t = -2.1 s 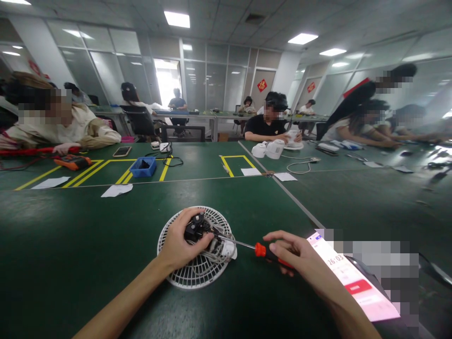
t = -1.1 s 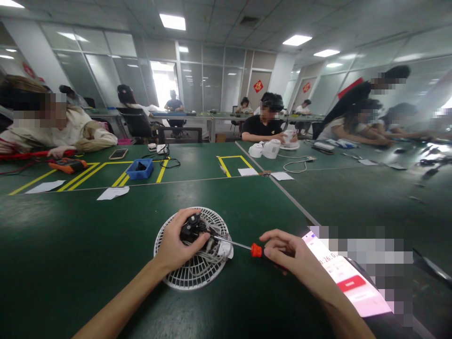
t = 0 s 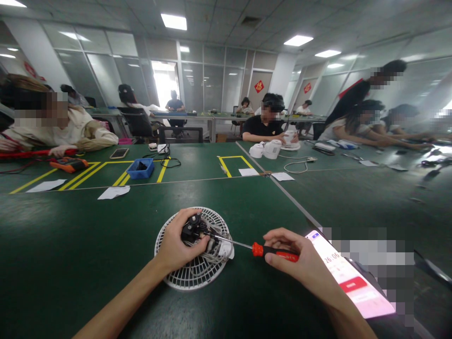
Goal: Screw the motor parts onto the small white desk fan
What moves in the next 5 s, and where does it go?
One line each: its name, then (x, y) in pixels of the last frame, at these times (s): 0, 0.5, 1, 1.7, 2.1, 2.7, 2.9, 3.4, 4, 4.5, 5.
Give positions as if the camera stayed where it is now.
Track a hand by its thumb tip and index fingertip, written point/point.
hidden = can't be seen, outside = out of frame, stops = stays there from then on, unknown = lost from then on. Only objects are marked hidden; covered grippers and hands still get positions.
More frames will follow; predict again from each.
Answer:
white fan grille with black motor: (194, 247) (194, 246) (193, 246) (194, 247) (194, 247) (194, 247) (193, 247) (193, 248) (189, 256) (187, 260) (186, 261)
red and black screwdriver: (258, 250) (256, 253) (258, 249) (258, 250) (259, 249) (259, 250) (258, 250) (256, 249) (252, 245) (255, 217) (244, 226)
left hand: (203, 234)/(201, 213) (206, 233)/(201, 213) (205, 233)/(200, 213) (204, 235)/(202, 213) (206, 235)/(201, 213) (204, 234)/(202, 213) (204, 235)/(201, 213) (206, 234)/(200, 213) (204, 237)/(194, 214) (202, 240)/(192, 217) (199, 239)/(191, 217)
right hand: (263, 253)/(263, 241) (263, 240)/(253, 242) (261, 253)/(261, 241) (262, 246)/(259, 239) (262, 255)/(263, 242) (267, 247)/(262, 238) (268, 251)/(262, 237) (265, 255)/(260, 239) (261, 247)/(257, 234) (264, 219)/(269, 205) (239, 206)/(234, 204)

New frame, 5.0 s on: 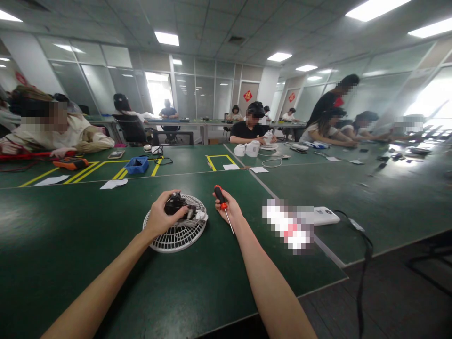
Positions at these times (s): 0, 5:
white fan grille with black motor: (176, 222) outside
left hand: (185, 206)/(180, 193) (111, 226)/(109, 228)
right hand: (219, 189)/(216, 189) (224, 206)/(217, 198)

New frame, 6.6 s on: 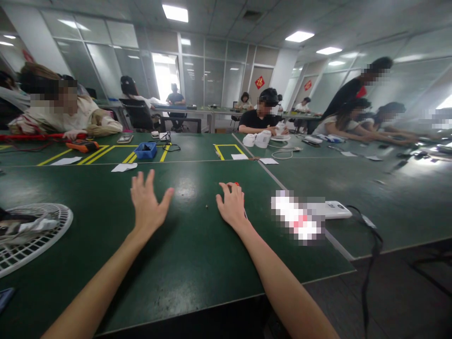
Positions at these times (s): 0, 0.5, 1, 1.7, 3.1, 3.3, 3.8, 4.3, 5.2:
white fan grille with black motor: (27, 235) hidden hidden (193, 194) stops
red and black screwdriver: (237, 187) (241, 199) (241, 199) (241, 199) (241, 199) (241, 199) (241, 199) (238, 188) (230, 195)
right hand: (220, 195)/(220, 184) (207, 204)/(207, 204) (205, 203)/(207, 204) (202, 201)/(203, 205) (205, 200)/(199, 199) (203, 204)/(195, 202) (201, 205)/(194, 203) (237, 189)/(236, 182) (234, 187)/(242, 177)

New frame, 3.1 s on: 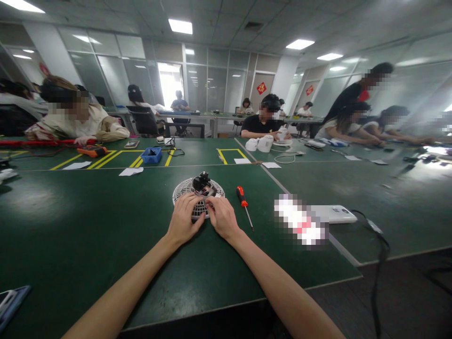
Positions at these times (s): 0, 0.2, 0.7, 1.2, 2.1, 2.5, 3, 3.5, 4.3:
red and black screwdriver: (244, 202) (244, 202) (244, 202) (241, 192) (233, 199) (237, 192) (233, 192) stops
left hand: (202, 211)/(203, 198) (202, 211)/(202, 203) (201, 210)/(201, 207) (194, 205)/(197, 200) (190, 203)/(195, 200) (191, 202)/(193, 199) (193, 204)/(196, 200) (197, 208)/(198, 203) (198, 207)/(196, 196)
right hand: (208, 204)/(203, 202) (207, 207)/(200, 205) (205, 208)/(198, 207) (240, 193)/(239, 186) (237, 191)/(244, 181) (243, 187)/(253, 184) (238, 186)/(251, 185) stops

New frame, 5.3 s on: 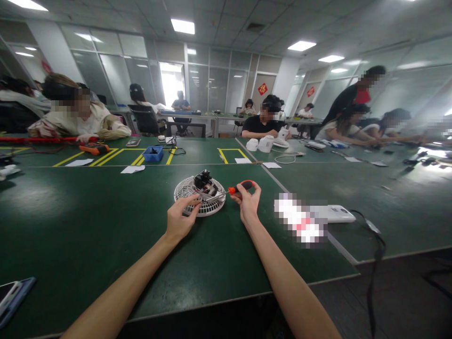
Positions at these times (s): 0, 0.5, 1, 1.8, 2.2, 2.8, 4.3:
red and black screwdriver: (232, 190) (227, 189) (216, 188) (233, 181) (246, 191) (244, 200) (243, 201)
tiny metal screw: hidden hidden hidden (204, 164) (210, 173) hidden hidden
left hand: (199, 205)/(198, 196) (196, 204)/(194, 193) (181, 189)/(181, 187) (203, 164)/(203, 164) (206, 175)/(203, 164) (209, 188)/(209, 184) (207, 190)/(213, 184)
right hand: (237, 183)/(251, 183) (241, 180)/(250, 180) (227, 189)/(237, 187) (236, 186)/(238, 185) (250, 187)/(254, 203) (249, 195)/(255, 210) (243, 203)/(248, 204)

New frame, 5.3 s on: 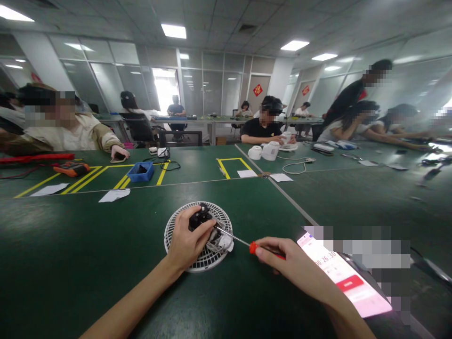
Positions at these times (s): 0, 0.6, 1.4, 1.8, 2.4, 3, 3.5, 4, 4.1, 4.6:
left hand: (206, 227)/(214, 221) (206, 227)/(212, 220) (206, 226)/(207, 221) (206, 227)/(205, 223) (206, 226)/(204, 222) (203, 219)/(204, 205) (206, 223)/(202, 205) (208, 225)/(205, 205) (209, 223)/(207, 206) (207, 218)/(204, 205)
right hand: (255, 250)/(257, 255) (257, 254)/(255, 247) (256, 254)/(265, 253) (254, 255)/(259, 248) (253, 246)/(257, 259) (255, 256)/(260, 252) (258, 248)/(259, 249) (258, 248)/(259, 251) (260, 244)/(258, 248) (269, 247)/(263, 244)

